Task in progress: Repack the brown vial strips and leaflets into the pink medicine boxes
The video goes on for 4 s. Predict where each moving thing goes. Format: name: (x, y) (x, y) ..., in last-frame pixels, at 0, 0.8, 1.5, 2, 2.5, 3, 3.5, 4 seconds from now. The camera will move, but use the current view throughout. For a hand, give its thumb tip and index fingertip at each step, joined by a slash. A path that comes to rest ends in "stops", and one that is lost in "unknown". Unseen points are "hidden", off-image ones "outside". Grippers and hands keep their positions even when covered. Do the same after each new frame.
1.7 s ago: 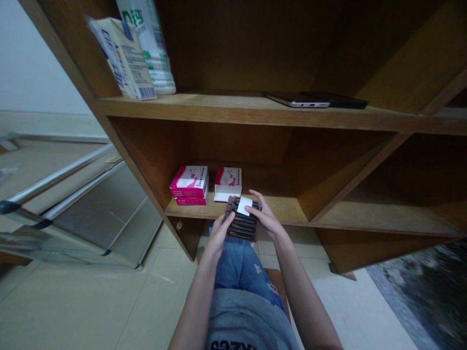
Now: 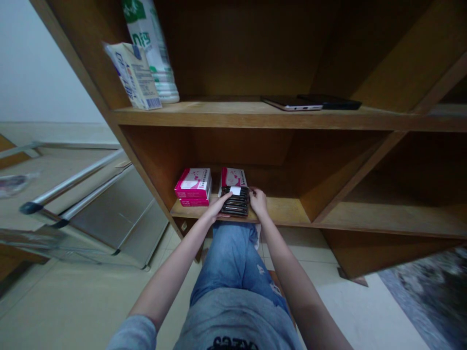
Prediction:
brown vial strips with white leaflet: (235, 201) (233, 201) (234, 198) (232, 197) (232, 195) (230, 196) (230, 194) (229, 192)
left hand: (232, 193)/(234, 199) (232, 193)/(230, 199) (231, 188)/(221, 189) (229, 186)/(220, 187) (226, 197)/(216, 189) (230, 206)/(216, 188) stops
right hand: (250, 191)/(246, 189) (249, 191)/(245, 190) (247, 191)/(244, 192) (230, 210)/(235, 186) (230, 206)/(233, 188) (230, 208)/(232, 189) (231, 201)/(234, 188) (231, 203)/(231, 184)

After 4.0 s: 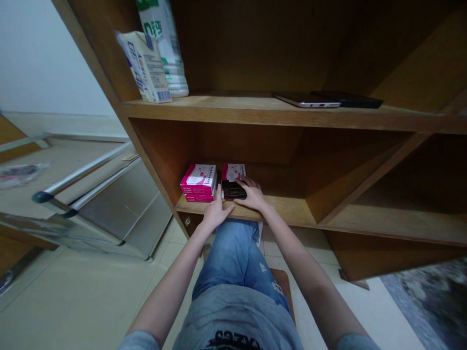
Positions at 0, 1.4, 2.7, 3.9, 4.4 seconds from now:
left hand: (233, 205)/(218, 185) (233, 206)/(221, 187) (236, 190)/(233, 180) (234, 184)/(234, 182) (234, 182)/(227, 174)
right hand: (235, 200)/(236, 181) (235, 186)/(237, 176) (242, 184)/(243, 177) (243, 180)/(243, 178) (243, 179)/(243, 178)

